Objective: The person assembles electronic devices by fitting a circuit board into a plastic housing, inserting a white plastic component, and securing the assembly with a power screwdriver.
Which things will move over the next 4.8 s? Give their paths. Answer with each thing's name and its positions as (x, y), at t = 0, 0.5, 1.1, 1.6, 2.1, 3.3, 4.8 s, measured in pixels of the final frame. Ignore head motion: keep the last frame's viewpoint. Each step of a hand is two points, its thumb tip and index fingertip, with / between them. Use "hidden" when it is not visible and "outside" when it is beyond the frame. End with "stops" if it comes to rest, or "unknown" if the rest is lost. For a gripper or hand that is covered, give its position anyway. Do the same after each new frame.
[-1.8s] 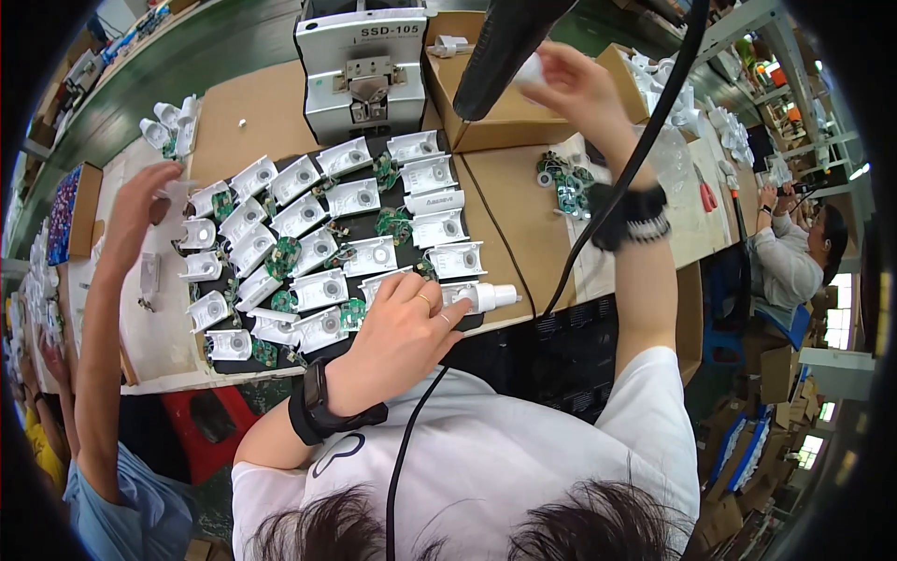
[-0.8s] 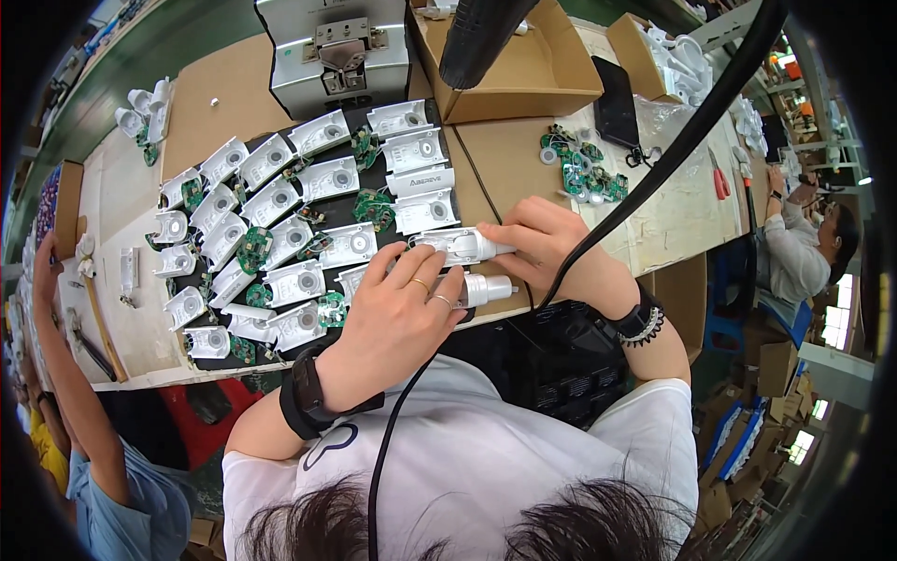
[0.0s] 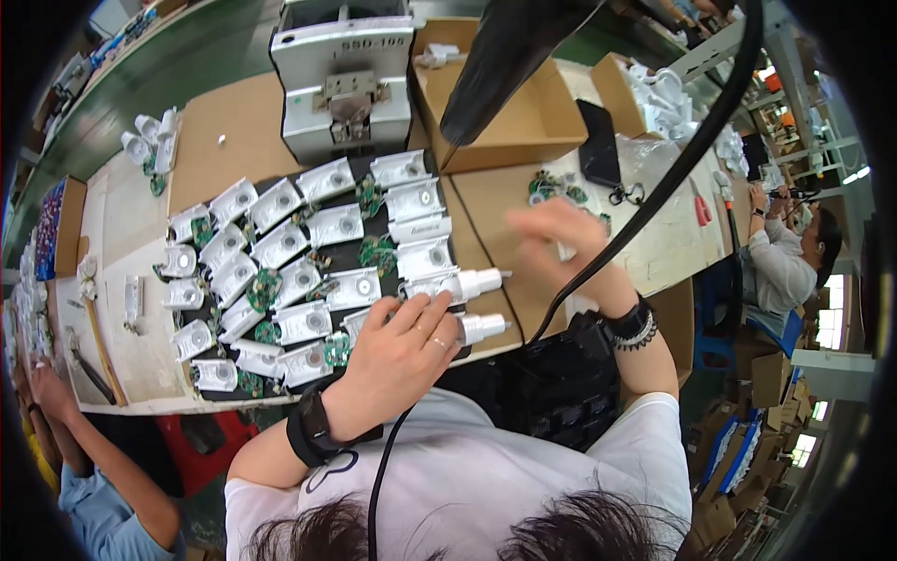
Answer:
white cylindrical plastic component: hidden hidden (507, 237) (467, 246) stops
white cylindrical plastic component: (436, 56) (436, 56) (436, 56) (436, 56) (436, 56) (453, 81) (457, 216)
left hand: (450, 348)/(448, 325) (449, 354)/(449, 324) (452, 336)/(438, 287) (454, 338)/(433, 288) (451, 339)/(433, 293) (469, 346)/(445, 299) (444, 303)/(420, 252)
right hand: (526, 238)/(513, 213) (494, 83)/(490, 65) (523, 246)/(505, 207) (483, 255)/(463, 228) (481, 264)/(463, 237) (461, 72)/(447, 50) (475, 232)/(460, 204)

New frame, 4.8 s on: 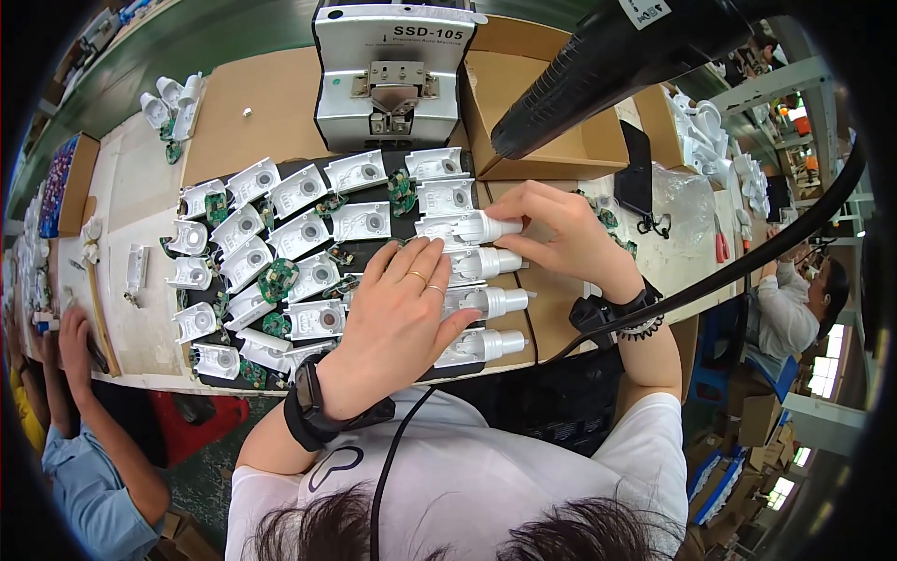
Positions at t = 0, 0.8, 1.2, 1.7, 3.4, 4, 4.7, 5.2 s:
black power screwdriver: (617, 59) (617, 59) (617, 59) (641, 17) (622, 211) (630, 26) (660, 194) (636, 274)
left hand: (463, 314)/(445, 258) (506, 324)/(475, 268) (514, 321)/(478, 270) (513, 320)/(476, 276) (515, 328)/(486, 275) (510, 323)/(483, 270) (494, 360)/(478, 324) (498, 350)/(478, 312)
right hand: (503, 244)/(492, 214) (500, 239)/(485, 218) (540, 225)/(537, 197) (531, 17)/outside (481, 222)/(519, 144) (520, 6)/outside (539, 204)/(575, 56) (507, 299)/(548, 192)

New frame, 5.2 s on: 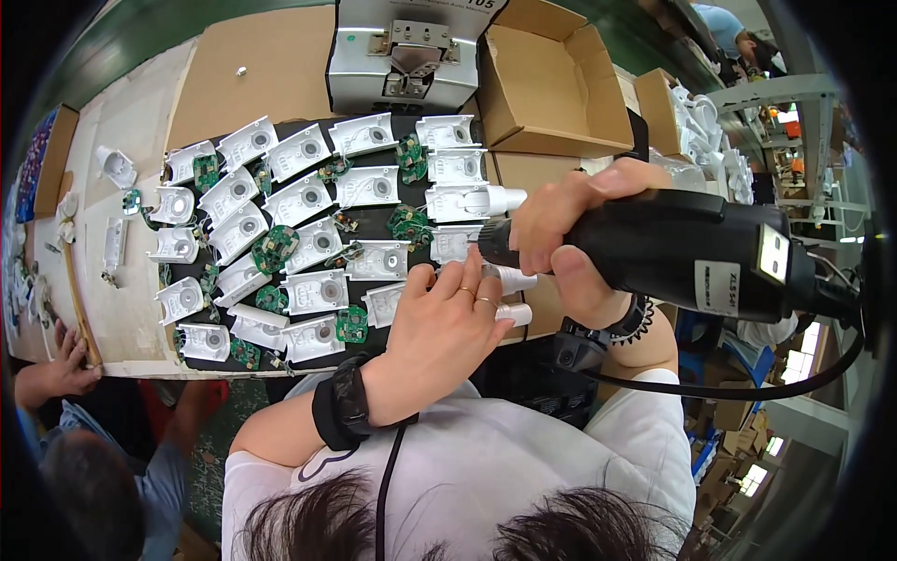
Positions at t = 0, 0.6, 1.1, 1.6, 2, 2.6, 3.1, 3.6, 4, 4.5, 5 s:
black power screwdriver: (659, 250) (643, 245) (644, 202) outside (698, 161) (658, 338) (635, 330) (723, 200) outside (709, 360) (653, 415)
left hand: (502, 322)/(482, 283) (503, 324)/(484, 282) (504, 318)/(482, 275) (498, 322)/(479, 288) (495, 341)/(484, 319) (495, 340)/(481, 313) (495, 340)/(482, 310) (503, 331)/(486, 312) (473, 328)/(457, 317) (469, 368)/(456, 356) (473, 369)/(472, 352)
right hand: (549, 266)/(593, 163) (524, 256)/(569, 184) (530, 222)/(571, 140) outside (547, 156)/(604, 12) (552, 340)/(613, 254) (530, 322)/(583, 263) (624, 190)/(659, 71) outside (644, 318)/(723, 155) (560, 385)/(616, 296)

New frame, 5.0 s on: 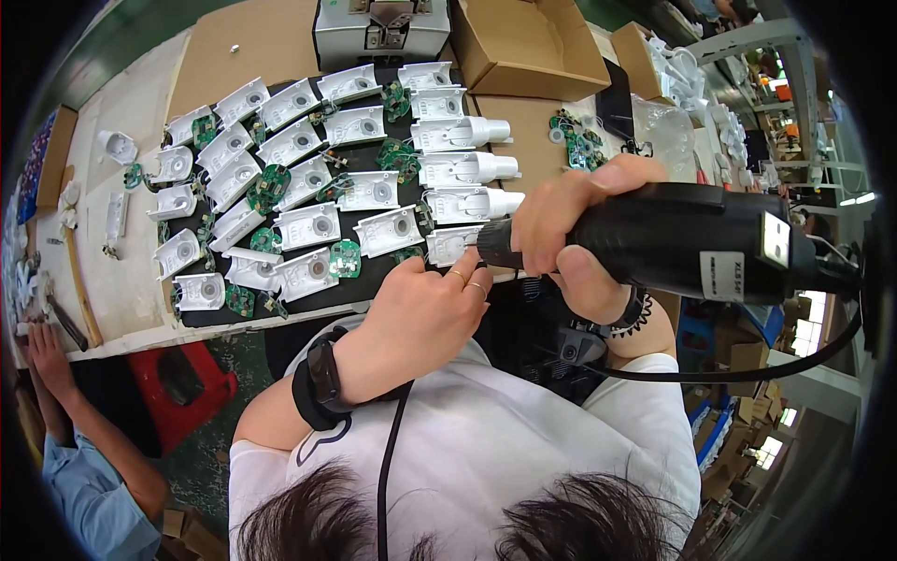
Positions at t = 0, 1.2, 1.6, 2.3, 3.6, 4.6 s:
black power screwdriver: (659, 241) (724, 100) outside stops
white housing with nozzle: (457, 245) (457, 245) (457, 245) (500, 243) (246, 315) hidden
left hand: (472, 306)/(469, 287) (457, 293)/(463, 270) (436, 260)/(449, 223) (462, 247)/(480, 216) (207, 265)/(195, 234) (100, 191)/(84, 187)
right hand: (554, 261)/(593, 156) (640, 107)/(668, 47) (626, 157)/(691, 150) (467, 150)/(473, 121) (183, 181)/(176, 98) (91, 149)/(114, 132)

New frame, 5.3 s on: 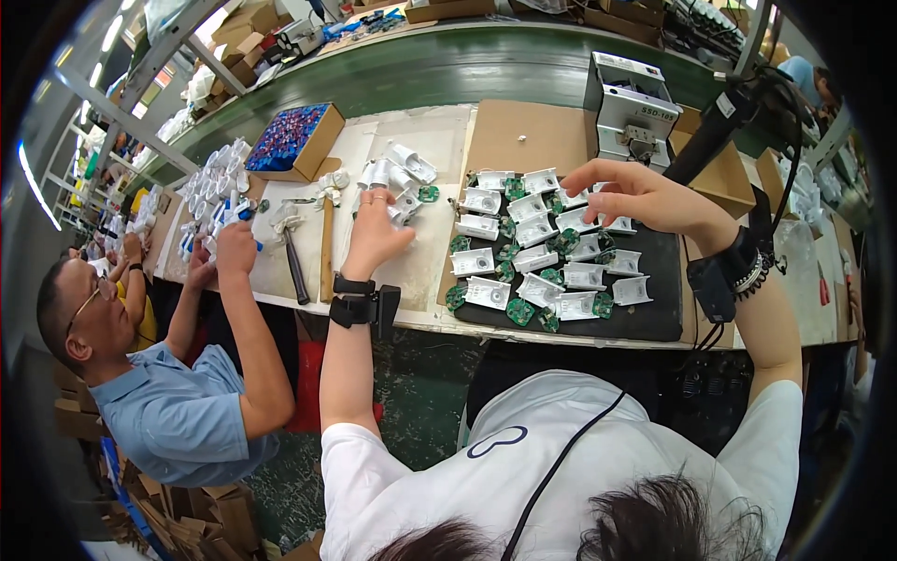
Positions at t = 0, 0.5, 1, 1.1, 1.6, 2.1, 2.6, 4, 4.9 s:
white plastic housing with small board: (404, 208) (404, 208) (401, 205) (397, 202) (617, 331) (667, 361) (654, 359) (687, 315) (670, 309)
left hand: (403, 226)/(392, 205) (376, 231)/(367, 208) (403, 218)/(383, 202) (401, 220)/(381, 203) (599, 358)/(595, 314) (649, 386)/(654, 349) (643, 383)/(645, 342) (401, 207)/(392, 168) (468, 228)/(465, 192)
right hand: (593, 200)/(567, 189) (636, 254)/(609, 227) (686, 323)/(660, 283) (691, 324)/(666, 284) (680, 365)/(682, 317) (675, 376)/(675, 367) (659, 383)/(661, 366) (692, 338)/(696, 322) (674, 331)/(677, 319)

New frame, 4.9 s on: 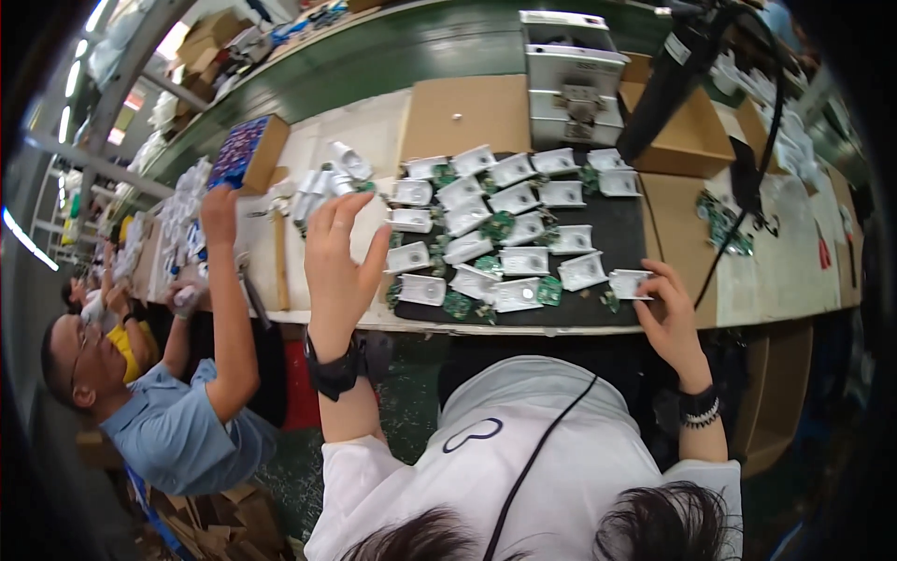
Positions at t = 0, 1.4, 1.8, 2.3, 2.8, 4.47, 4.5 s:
white plastic housing with small board: (631, 285) (627, 283) (626, 282) (626, 282) (626, 282) (609, 226) (608, 226)
left hand: (380, 229)/(368, 194) (325, 135)/(328, 137) (263, 138)/(272, 129) (260, 298)/(271, 292) (392, 374)/(389, 369) (426, 356)/(433, 335) (425, 355)/(432, 333)
right hand: (639, 308)/(641, 294) (649, 315)/(655, 282) (651, 318)/(658, 286) (664, 325)/(675, 296) (661, 331)/(676, 302) (610, 248)/(608, 206) (614, 254)/(612, 214)

